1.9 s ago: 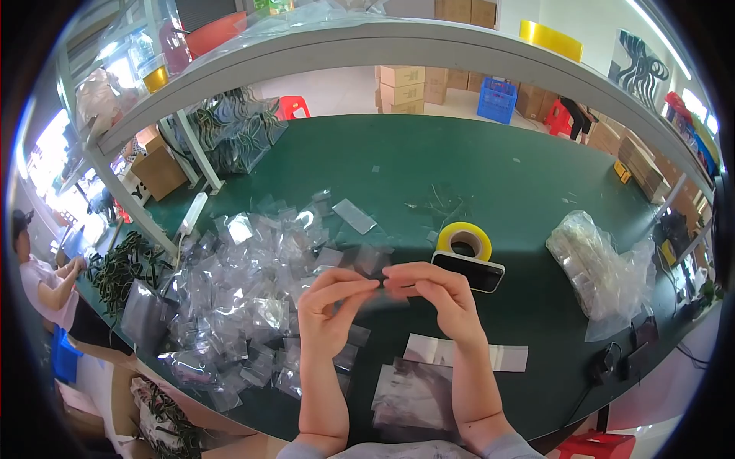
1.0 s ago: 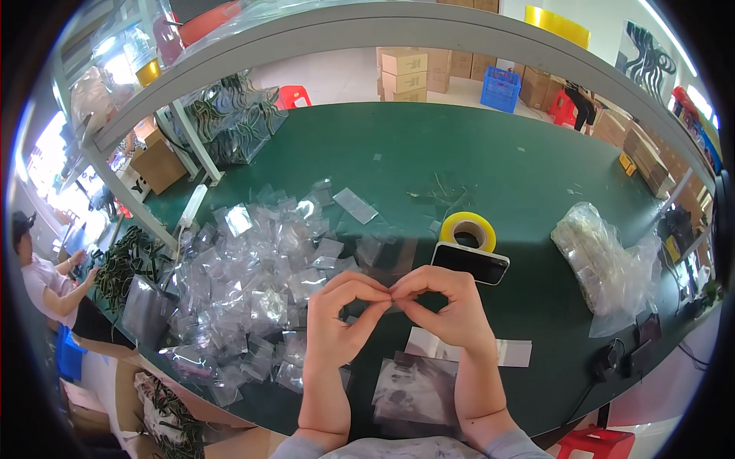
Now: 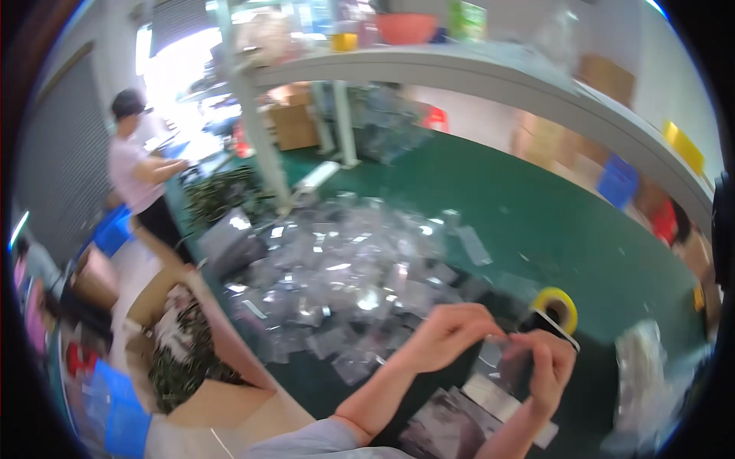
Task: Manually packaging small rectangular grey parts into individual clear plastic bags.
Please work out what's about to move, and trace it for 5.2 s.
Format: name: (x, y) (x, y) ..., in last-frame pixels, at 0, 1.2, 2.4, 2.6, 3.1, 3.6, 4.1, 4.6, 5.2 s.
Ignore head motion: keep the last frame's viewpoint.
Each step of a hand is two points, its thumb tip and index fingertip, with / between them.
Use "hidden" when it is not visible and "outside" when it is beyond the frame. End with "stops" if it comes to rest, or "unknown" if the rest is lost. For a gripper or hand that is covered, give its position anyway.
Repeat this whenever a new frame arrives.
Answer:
clear plastic bag: (505, 350) (479, 315) (493, 311) (490, 302) hidden hidden hidden hidden hidden
heap of clear plastic packets: (345, 281) (345, 281) (345, 281) (345, 281) (345, 281) (345, 281) (345, 281) (340, 275) (363, 239)
left hand: (488, 328)/(494, 337) (473, 333)/(486, 302) (480, 331)/(491, 303) (474, 321)/(486, 302) (404, 280)/(397, 259) (477, 342)/(489, 321) (380, 330)/(363, 284) (269, 297)/(244, 289) (287, 262)/(277, 252)
right hand: (537, 347)/(514, 339) (487, 332)/(495, 315) (494, 338)/(503, 320) (491, 327)/(499, 312) (480, 354)/(482, 332) (493, 345)/(495, 321) (395, 407)/(415, 342) (368, 390)/(386, 329) (389, 327)/(395, 287)

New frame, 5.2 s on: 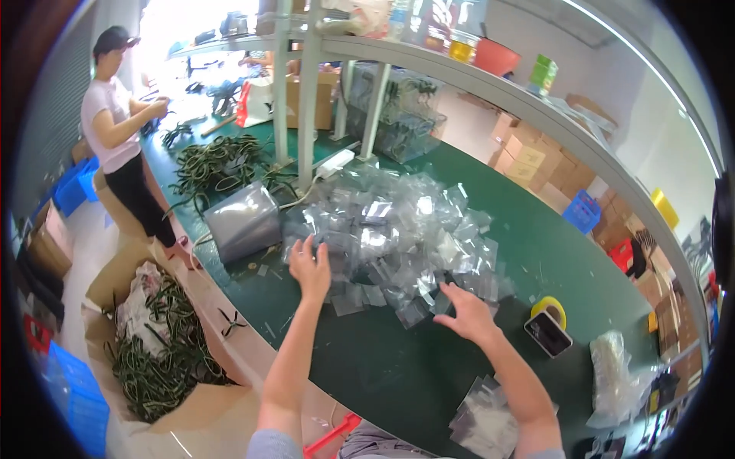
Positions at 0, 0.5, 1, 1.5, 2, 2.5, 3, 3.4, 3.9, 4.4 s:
clear plastic bag: hidden hidden (500, 382) (511, 361) (523, 375) (525, 354) (546, 330) (543, 326) (534, 323) (527, 323)
left hand: (324, 250)/(309, 238) (288, 365)/(285, 352) (372, 408)/(377, 399) (477, 409)/(483, 397) (493, 405)/(493, 403) (498, 383)/(501, 355) (552, 343)/(545, 347) (533, 351)/(544, 333) (532, 338)/(535, 331) (524, 316)/(521, 320)
right hand: (435, 323)/(443, 285) (512, 415)/(519, 396) (508, 392)/(506, 384) (517, 393)/(516, 391) (510, 409)/(510, 406) (513, 390)/(523, 380) (541, 355)/(543, 346) (548, 352)/(554, 334) (534, 340)/(539, 333) (526, 340)/(538, 320)

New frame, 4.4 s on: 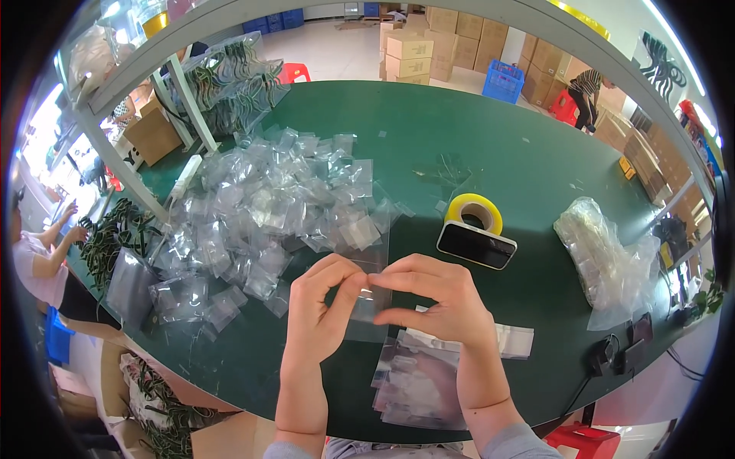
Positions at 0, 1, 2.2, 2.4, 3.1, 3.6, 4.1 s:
clear plastic bag: (367, 287) (380, 282) (381, 275) (380, 277) (378, 260) hidden hidden
left hand: (361, 276)/(362, 282) (365, 298)/(373, 285) (368, 278)/(367, 266) (370, 282)/(362, 272) (364, 274)/(366, 257) (289, 256)/(262, 225) (355, 303)/(347, 267)
right hand: (378, 310)/(376, 280) (417, 277)/(397, 289) (390, 275)/(393, 270) (389, 276)/(391, 269) (394, 266)/(392, 251) (401, 300)/(395, 278) (453, 353)/(450, 344)

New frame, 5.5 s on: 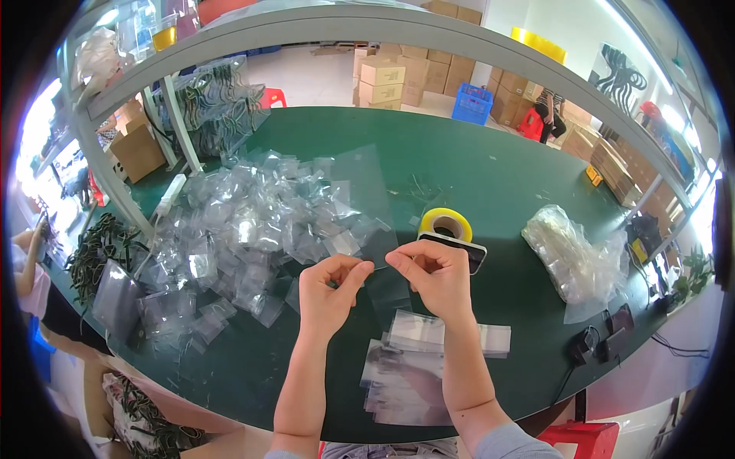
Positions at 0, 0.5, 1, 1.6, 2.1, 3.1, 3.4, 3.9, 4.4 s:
clear plastic bag: (370, 229) (354, 219) (371, 268) (370, 279) (372, 275) (368, 279) (363, 269) (360, 275) hidden
left hand: (367, 270)/(366, 274) (351, 256)/(343, 237) (341, 276)/(355, 269) (361, 302)/(358, 288) (371, 295)/(365, 276) (359, 284)/(360, 267) (355, 280)/(357, 262) (344, 272)/(346, 256) (283, 255)/(252, 217)
right hand: (391, 260)/(394, 257) (376, 252)/(382, 242) (382, 278)/(373, 256) (382, 306)/(377, 283) (380, 295)/(377, 268) (380, 284)/(377, 267) (376, 279)/(375, 261) (377, 271)/(370, 254) (420, 335)/(417, 316)

